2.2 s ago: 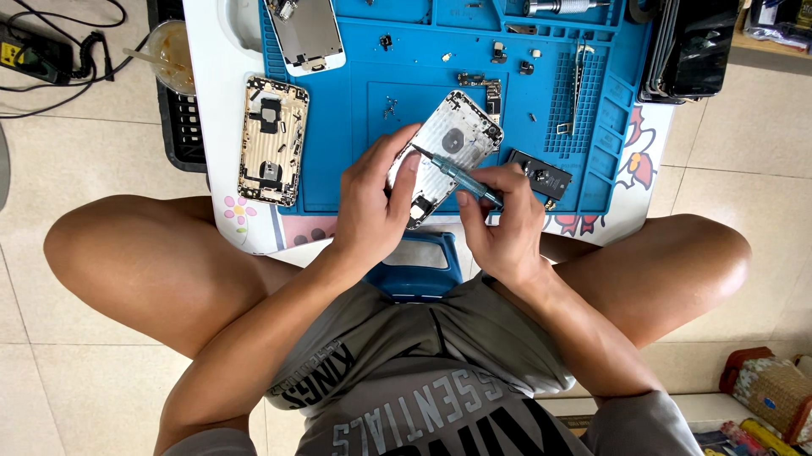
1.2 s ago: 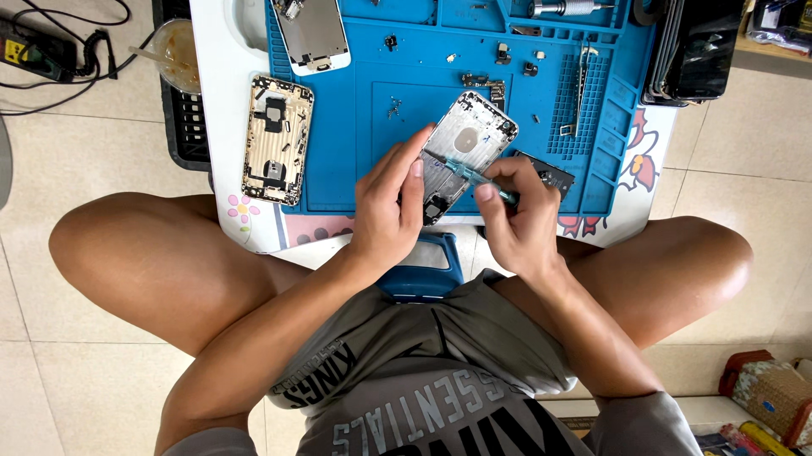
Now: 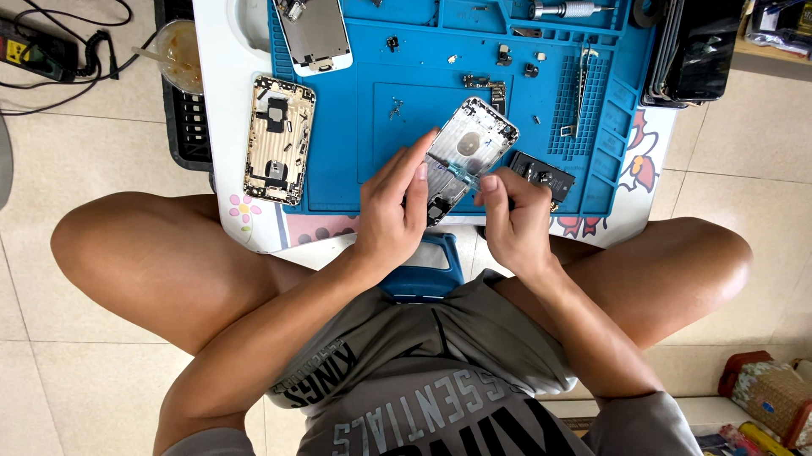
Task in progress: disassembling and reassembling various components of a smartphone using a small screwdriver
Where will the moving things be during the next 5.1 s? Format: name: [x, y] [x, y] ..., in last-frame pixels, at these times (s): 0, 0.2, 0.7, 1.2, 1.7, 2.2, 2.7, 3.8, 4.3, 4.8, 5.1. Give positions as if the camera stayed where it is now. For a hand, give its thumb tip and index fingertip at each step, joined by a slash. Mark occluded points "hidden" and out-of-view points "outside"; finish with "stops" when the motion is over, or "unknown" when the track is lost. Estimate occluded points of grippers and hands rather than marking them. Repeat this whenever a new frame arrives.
silver phone back housing: [462, 160] [460, 157] [463, 159] [461, 162] [461, 162] [464, 164] [466, 165] [459, 158] [458, 165] [481, 201] [480, 223]
teal precision screwdriver: [469, 180] [470, 181] [475, 183] [471, 183] [473, 183] [472, 184] [474, 186] [474, 179] [583, 137] [547, 163] [527, 161]
left hand: [421, 167]/[438, 130] [419, 164]/[434, 128] [421, 166]/[437, 129] [423, 169]/[441, 134] [423, 171]/[437, 133] [427, 173]/[441, 136] [428, 172]/[446, 134] [419, 169]/[439, 128] [416, 170]/[435, 136] [446, 182]/[475, 160] [454, 209]/[474, 197]
right hand: [490, 172]/[474, 202] [477, 183]/[482, 188] [479, 184]/[484, 185] [489, 175]/[470, 206] [479, 182]/[479, 197] [482, 178]/[473, 218] [491, 176]/[474, 220] [483, 181]/[481, 191] [557, 160]/[555, 140] [510, 216]/[502, 135] [500, 208]/[484, 167]

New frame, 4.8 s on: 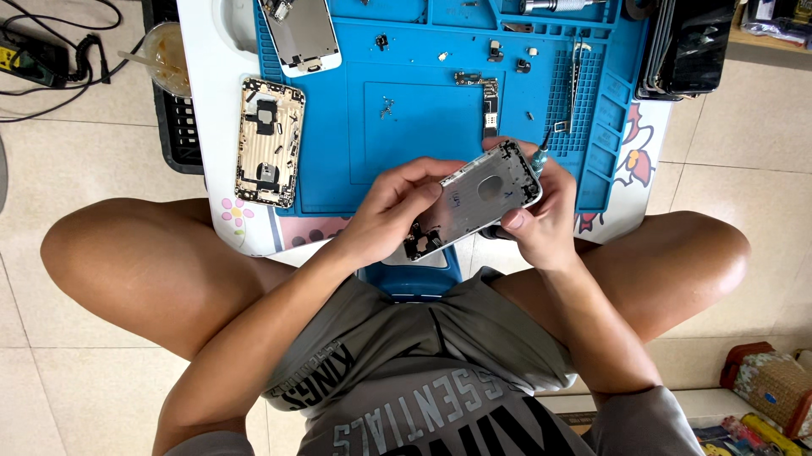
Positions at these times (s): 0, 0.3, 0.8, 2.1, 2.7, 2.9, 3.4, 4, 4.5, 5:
silver phone back housing: [473, 200] [472, 222] [467, 223] [469, 215] [413, 178] [413, 180] [399, 183] stops
gold phone back housing: [270, 142] [270, 142] [270, 142] [270, 142] [270, 142] [270, 142] [270, 142] [261, 149] [258, 151] [324, 146]
teal precision screwdriver: [538, 161] [519, 159] [511, 162] [515, 158] [539, 151] [528, 150] [513, 138] [473, 154] [474, 155] [552, 157]
left hand: [437, 182]/[467, 159] [447, 209]/[466, 196] [453, 217]/[467, 202] [452, 209]/[467, 194] [386, 172]/[398, 158] [395, 169]/[403, 159] [315, 145]/[308, 141] [241, 150]/[234, 155] [234, 150]/[237, 133] [295, 147]/[299, 116]
right hand: [501, 216]/[493, 133] [492, 207]/[476, 165] [483, 195]/[471, 168] [488, 194]/[474, 163] [520, 161]/[506, 127] [508, 161]/[499, 131] [513, 153]/[509, 139] [478, 162]/[475, 144] [480, 164]/[475, 147] [545, 163]/[552, 149]

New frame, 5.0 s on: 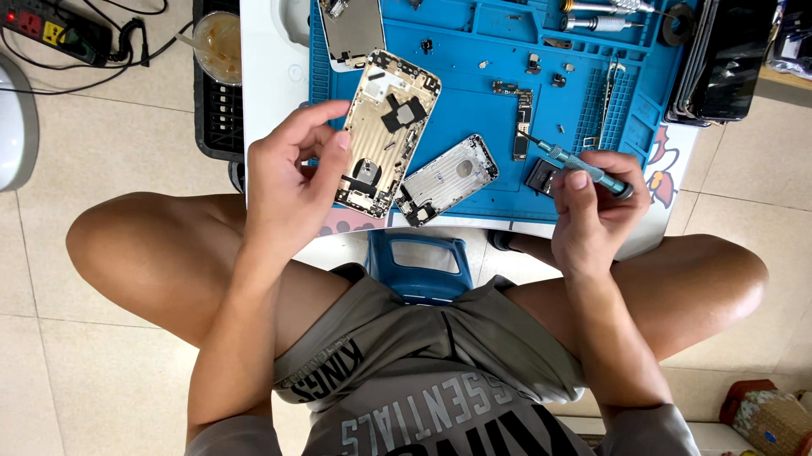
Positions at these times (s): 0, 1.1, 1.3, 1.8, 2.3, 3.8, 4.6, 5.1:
gold phone back housing: [384, 133] [471, 186] [474, 186] [468, 172] [465, 171] [414, 141] [305, 141] [318, 141]
teal precision screwdriver: [584, 168] [561, 193] [562, 201] [526, 223] [527, 228] [566, 201] [560, 184] [560, 184]
left hand: [341, 136]/[348, 107] [434, 179]/[452, 160] [435, 181]/[451, 159] [428, 171]/[442, 146] [427, 170]/[441, 147] [368, 140]/[379, 113] [275, 144]/[271, 124] [293, 134]/[290, 117]
right hand: [576, 173]/[584, 161] [577, 198]/[552, 184] [581, 200]/[551, 194] [542, 223]/[516, 216] [537, 227]/[512, 220] [597, 199]/[563, 195] [590, 184]/[559, 181] [589, 185]/[558, 178]

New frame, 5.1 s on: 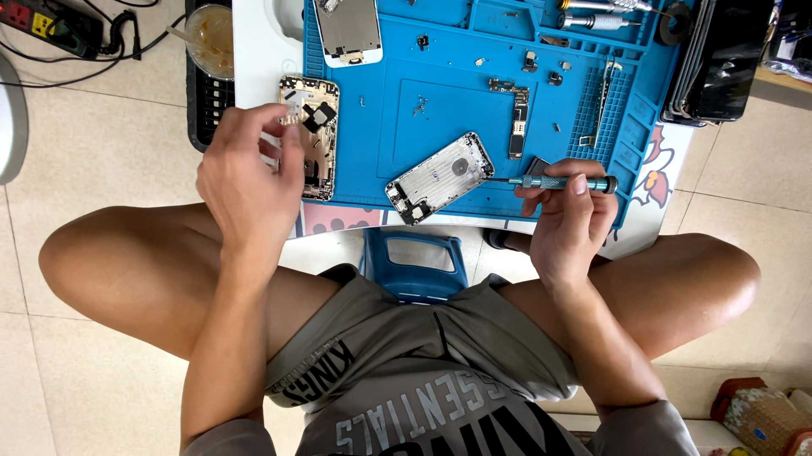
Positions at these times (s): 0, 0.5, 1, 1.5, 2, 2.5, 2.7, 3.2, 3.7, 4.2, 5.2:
silver phone back housing: [439, 177] [439, 177] [439, 177] [439, 177] [439, 177] [439, 177] [439, 177] [439, 177] [439, 177] [439, 177] [464, 160]
teal precision screwdriver: [556, 182] [530, 198] [525, 198] [537, 204] [539, 205] [531, 201] [530, 200] [529, 200] [531, 204] [537, 199] [538, 180]
left hand: [286, 130]/[283, 112] [467, 208]/[468, 180] [461, 199]/[462, 186] [465, 201]/[469, 196] [460, 199]/[468, 203] [458, 202]/[465, 204] [458, 203]/[465, 204] [460, 206]/[468, 200] [457, 200]/[464, 201] [445, 193]/[450, 174] [412, 146]/[435, 131]
right hand: [585, 184]/[554, 177] [554, 203]/[530, 187] [547, 203]/[524, 187] [561, 204]/[536, 194] [557, 199]/[533, 198] [545, 194]/[525, 197] [544, 194]/[525, 195] [547, 193]/[526, 196] [540, 197]/[525, 195] [553, 194]/[532, 191] [557, 190]/[547, 172]

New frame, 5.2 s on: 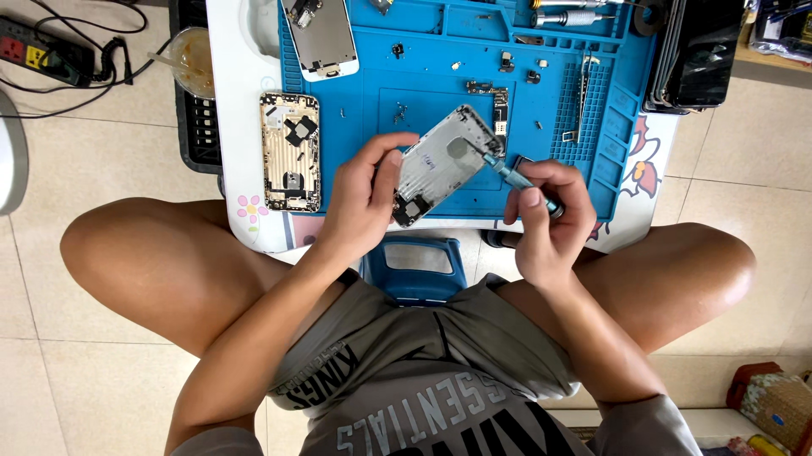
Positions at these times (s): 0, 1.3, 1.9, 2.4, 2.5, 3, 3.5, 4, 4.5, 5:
silver phone back housing: [439, 165] [453, 164] [450, 154] [455, 154] [453, 157] [452, 156] [452, 155] [460, 162] stops
teal precision screwdriver: [516, 179] [462, 199] [465, 192] [468, 190] [472, 191] stops
left hand: [391, 154]/[412, 137] [401, 162]/[421, 136] [417, 178]/[413, 141] [435, 183]/[423, 139] [440, 188]/[441, 154] [444, 185]/[447, 163] [442, 190]/[447, 161] [447, 198]/[451, 168] [448, 193]/[451, 161] [449, 191]/[454, 156]
right hand: [535, 188]/[525, 171] [463, 210]/[463, 199] [469, 203]/[481, 179] [499, 187]/[486, 184] [480, 197]/[489, 186] [480, 193]/[484, 189] [477, 197]/[483, 197] [485, 184]/[483, 219] [487, 190]/[491, 194] [483, 187]/[491, 191]

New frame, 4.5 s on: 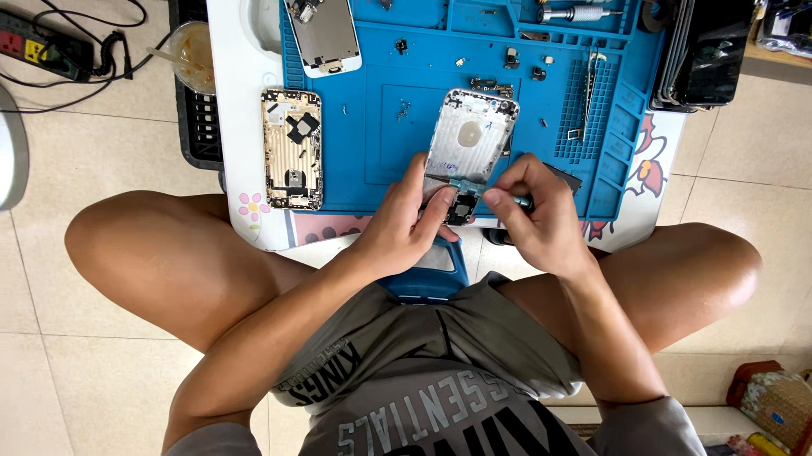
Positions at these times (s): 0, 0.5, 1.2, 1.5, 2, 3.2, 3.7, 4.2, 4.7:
teal precision screwdriver: [481, 191] [481, 190] [480, 189] [483, 188] [482, 187] [478, 187] [481, 186] [486, 186] [553, 150]
left hand: [453, 192]/[456, 159] [454, 190]/[459, 155] [453, 192]/[458, 157] [453, 192]/[458, 157] [455, 194]/[459, 158] [455, 191]/[454, 148] [459, 196]/[451, 156] [456, 190]/[461, 150] [426, 175]/[466, 154]
right hand: [492, 189]/[496, 193] [488, 186]/[496, 191] [494, 181]/[494, 205] [484, 191]/[492, 192] [501, 173]/[492, 210] [487, 179]/[491, 198] [492, 177]/[490, 207] [499, 175]/[501, 197] [578, 162]/[570, 150]

